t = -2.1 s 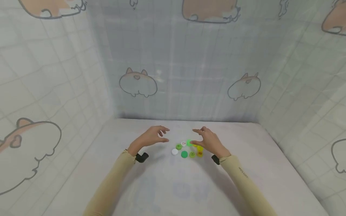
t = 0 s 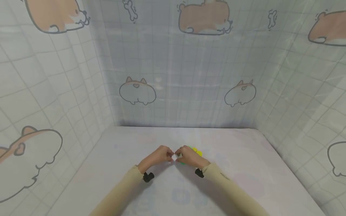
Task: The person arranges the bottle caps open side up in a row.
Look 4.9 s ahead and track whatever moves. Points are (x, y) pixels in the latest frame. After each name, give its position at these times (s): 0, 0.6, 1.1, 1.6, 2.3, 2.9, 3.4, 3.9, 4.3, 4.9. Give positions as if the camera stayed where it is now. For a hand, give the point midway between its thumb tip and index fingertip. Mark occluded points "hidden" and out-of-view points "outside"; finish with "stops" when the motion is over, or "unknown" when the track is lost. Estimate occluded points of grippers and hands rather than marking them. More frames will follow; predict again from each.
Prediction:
plain white bottle cap: (175, 157) (174, 159) (172, 157) (171, 152) (171, 155) (171, 155) (172, 156) (170, 158) (165, 167) (161, 182)
left hand: (169, 160) (168, 161) (168, 160) (166, 155) (166, 158) (166, 159) (167, 160) (164, 161) (159, 170) (155, 186)
right hand: (170, 160) (170, 161) (169, 159) (168, 153) (166, 157) (167, 158) (168, 159) (165, 161) (161, 170) (158, 185)

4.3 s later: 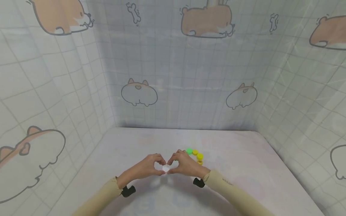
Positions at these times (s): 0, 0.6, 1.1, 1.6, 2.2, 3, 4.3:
plain white bottle cap: (166, 169) (163, 184) stops
left hand: (160, 172) (156, 187) (156, 186) (156, 187) (158, 178) (171, 169) (167, 152)
right hand: (162, 172) (159, 187) (158, 186) (158, 186) (160, 179) (178, 167) (181, 149)

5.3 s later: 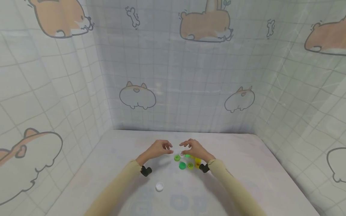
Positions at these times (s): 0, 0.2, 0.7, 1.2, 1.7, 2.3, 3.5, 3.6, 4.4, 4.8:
left hand: (167, 151) (168, 154) (171, 159) (171, 160) (171, 160) (171, 160) (172, 162) (172, 162) (171, 157) (172, 158)
right hand: (176, 151) (175, 153) (174, 158) (173, 160) (172, 160) (172, 159) (172, 162) (172, 162) (173, 157) (173, 155)

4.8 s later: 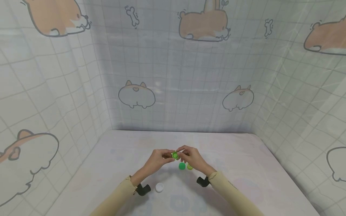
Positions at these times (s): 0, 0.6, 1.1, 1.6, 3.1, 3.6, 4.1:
lime green printed bottle cap: (175, 155) (175, 160) (175, 163) (175, 165) (171, 187) (172, 186) (170, 184)
left hand: (170, 157) (170, 163) (170, 166) (170, 168) (165, 191) stops
right hand: (172, 154) (171, 163) (171, 167) (171, 168) (167, 189) stops

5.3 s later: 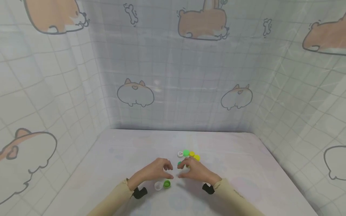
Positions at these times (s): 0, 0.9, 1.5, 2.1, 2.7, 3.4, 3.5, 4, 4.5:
left hand: (168, 176) (167, 161) (168, 155) (172, 163) (174, 167) (174, 167) (174, 167) (174, 165) (174, 162)
right hand: (174, 175) (186, 162) (182, 156) (177, 164) (176, 167) (176, 167) (176, 167) (175, 164) (175, 162)

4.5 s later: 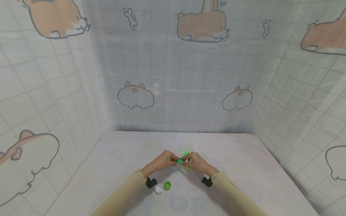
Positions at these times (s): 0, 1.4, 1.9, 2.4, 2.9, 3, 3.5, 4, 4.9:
dark green bottle cap: (180, 161) (178, 158) (179, 160) (179, 161) (179, 161) (179, 161) (179, 166) (177, 179) (176, 185)
left hand: (175, 164) (174, 160) (174, 163) (173, 163) (173, 163) (174, 163) (173, 170) (171, 182) (170, 188)
right hand: (176, 164) (174, 160) (176, 163) (175, 164) (175, 164) (175, 164) (175, 170) (173, 181) (172, 188)

